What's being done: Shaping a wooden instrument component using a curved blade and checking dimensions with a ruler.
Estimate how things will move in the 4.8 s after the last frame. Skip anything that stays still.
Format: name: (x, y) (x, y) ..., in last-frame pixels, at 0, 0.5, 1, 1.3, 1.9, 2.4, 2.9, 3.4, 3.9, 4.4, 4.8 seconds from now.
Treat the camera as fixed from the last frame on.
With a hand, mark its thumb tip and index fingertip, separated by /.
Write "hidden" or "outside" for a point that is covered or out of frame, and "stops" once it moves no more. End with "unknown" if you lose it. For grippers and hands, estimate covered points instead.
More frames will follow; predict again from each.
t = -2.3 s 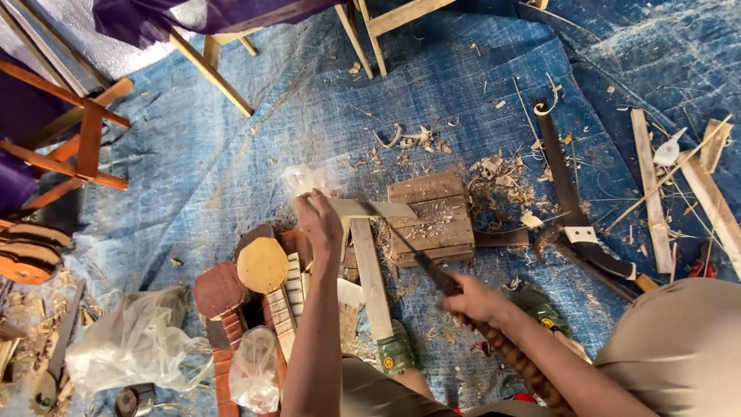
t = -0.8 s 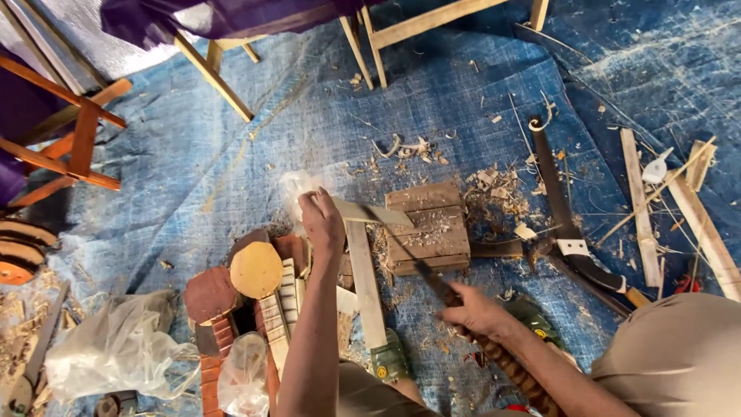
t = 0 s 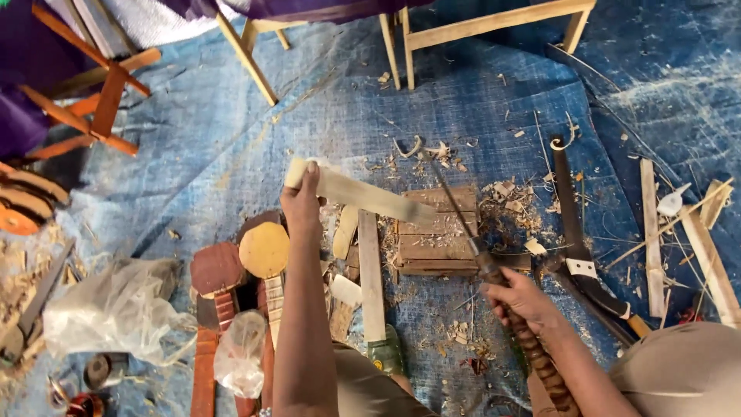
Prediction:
thin pale wooden slat: (361, 193) (454, 264) (423, 287) (409, 289) (447, 294) (403, 188) (410, 189) stops
curved blade knife with long striped handle: (491, 272) (497, 310) (485, 298) (488, 291) (468, 301) (509, 257) (473, 278) stops
left hand: (313, 167)/(313, 173) (435, 185)/(422, 186) (493, 264)/(498, 248) (493, 267)/(496, 248) (498, 277)/(507, 251) (376, 172)/(364, 169) (379, 176)/(374, 168) (375, 182)/(370, 181) (371, 182)/(369, 184) (378, 187)/(368, 171) (392, 192)/(376, 169)
right hand: (484, 290)/(483, 281) (475, 279)/(467, 284) (473, 288)/(474, 274) (484, 274)/(479, 279) (462, 295)/(462, 291) (504, 275)/(500, 266) (463, 293)/(465, 285) (460, 301)/(460, 291) (454, 303)/(461, 293) (453, 302)/(456, 291) (460, 304)/(457, 287)

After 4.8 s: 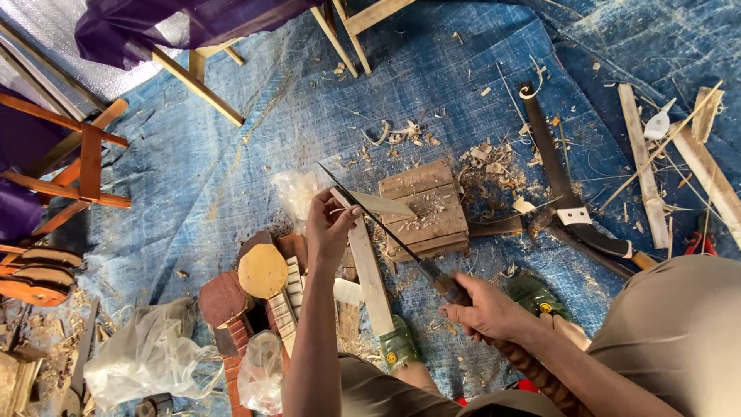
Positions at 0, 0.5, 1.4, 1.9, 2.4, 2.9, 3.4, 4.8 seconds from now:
thin pale wooden slat: (374, 204) (375, 206) (376, 207) (376, 207) (372, 207) (373, 205) (373, 207) (347, 244)
curved blade knife with long striped handle: (448, 287) (446, 292) (447, 293) (448, 294) (453, 289) (450, 290) (444, 296) (432, 322)
left hand: (356, 211)/(337, 190) (340, 213)/(332, 202) (339, 213)/(333, 201) (339, 214)/(332, 201) (336, 213)/(330, 201) (338, 213)/(332, 202) (338, 215)/(330, 203) (331, 252)/(304, 229)
right hand: (441, 314)/(440, 295) (439, 317)/(444, 307) (440, 314)/(438, 303) (441, 315)/(437, 303) (443, 311)/(444, 298) (443, 315)/(444, 301) (438, 323)/(439, 306) (429, 354)/(424, 327)

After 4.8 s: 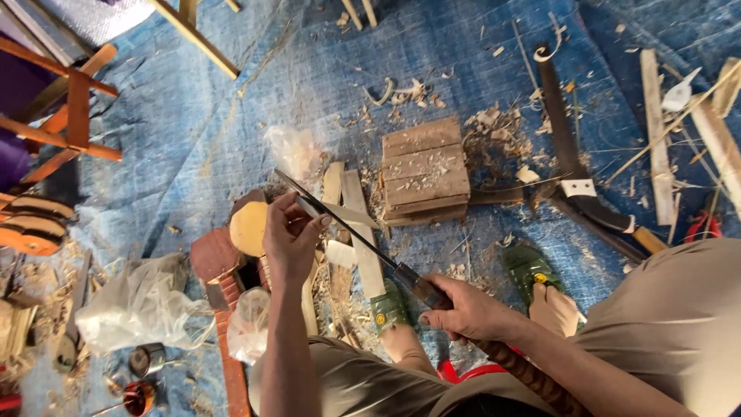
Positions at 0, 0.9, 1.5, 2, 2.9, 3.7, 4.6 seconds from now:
thin pale wooden slat: (340, 213) (352, 235) (348, 242) stops
curved blade knife with long striped handle: (426, 292) (424, 300) (413, 304) stops
left hand: (324, 221)/(296, 198) (336, 243)/(312, 225) (321, 245)/(306, 234) (323, 256)/(312, 244) stops
right hand: (422, 322)/(418, 297) (419, 324)/(425, 295) (406, 326)/(410, 310) (405, 330)/(410, 318) stops

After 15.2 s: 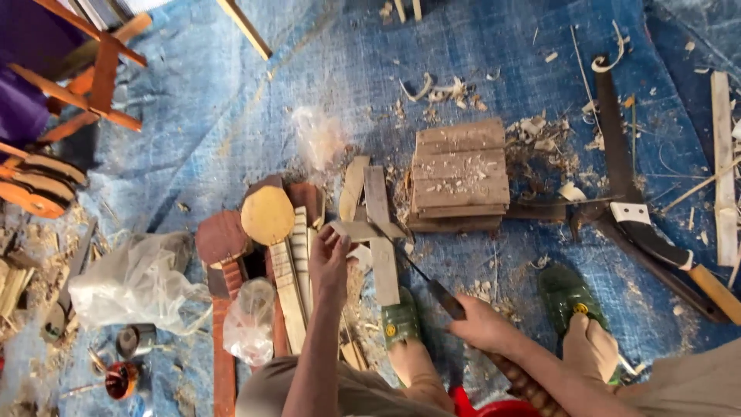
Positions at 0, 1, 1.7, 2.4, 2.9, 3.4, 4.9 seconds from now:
thin pale wooden slat: (367, 231) (363, 224) (362, 227) (365, 232) (364, 223) (362, 224) (536, 156)
curved blade knife with long striped handle: (452, 306) (437, 311) (434, 311) (451, 307) (443, 301) (458, 300) (597, 277)
left hand: (345, 237)/(336, 225) (337, 234)/(329, 223) (337, 235)/(329, 224) (342, 237)/(331, 223) (341, 237)/(332, 223) (353, 237)/(336, 215) (532, 153)/(516, 115)
right hand: (449, 328)/(450, 316) (433, 340)/(437, 328) (431, 337)/(435, 323) (445, 327)/(448, 316) (442, 332)/(446, 321) (451, 320)/(457, 314) (578, 290)/(589, 278)

